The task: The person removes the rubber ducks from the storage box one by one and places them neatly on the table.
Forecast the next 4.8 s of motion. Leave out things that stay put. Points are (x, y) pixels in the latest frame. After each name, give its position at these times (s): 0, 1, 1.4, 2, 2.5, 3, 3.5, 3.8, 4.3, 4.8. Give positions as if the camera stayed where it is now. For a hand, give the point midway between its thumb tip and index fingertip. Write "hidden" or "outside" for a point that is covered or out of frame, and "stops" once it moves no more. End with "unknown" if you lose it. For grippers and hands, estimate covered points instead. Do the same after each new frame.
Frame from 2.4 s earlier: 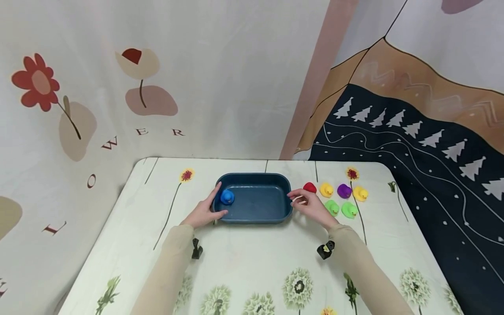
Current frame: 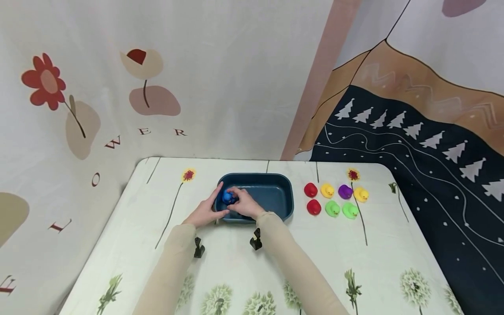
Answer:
blue rubber duck: (228, 198) (228, 203) (230, 204) (241, 203) (255, 201) (271, 198) (284, 195) (294, 196) (315, 195) (332, 197)
right hand: (219, 199) (220, 202) (222, 203) (234, 202) (248, 200) (266, 197) (280, 195) (290, 195) (312, 194) (329, 196)

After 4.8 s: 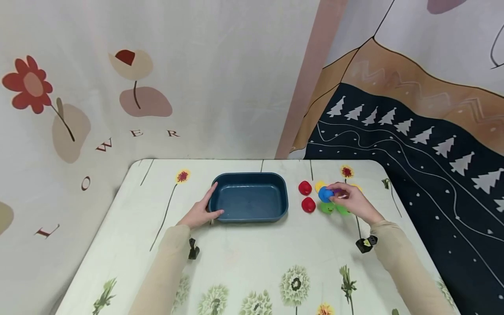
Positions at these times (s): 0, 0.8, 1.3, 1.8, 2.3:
blue rubber duck: (325, 194) (351, 198) (361, 203) (361, 206) (361, 207)
right hand: (323, 194) (349, 196) (357, 200) (360, 204) (360, 204)

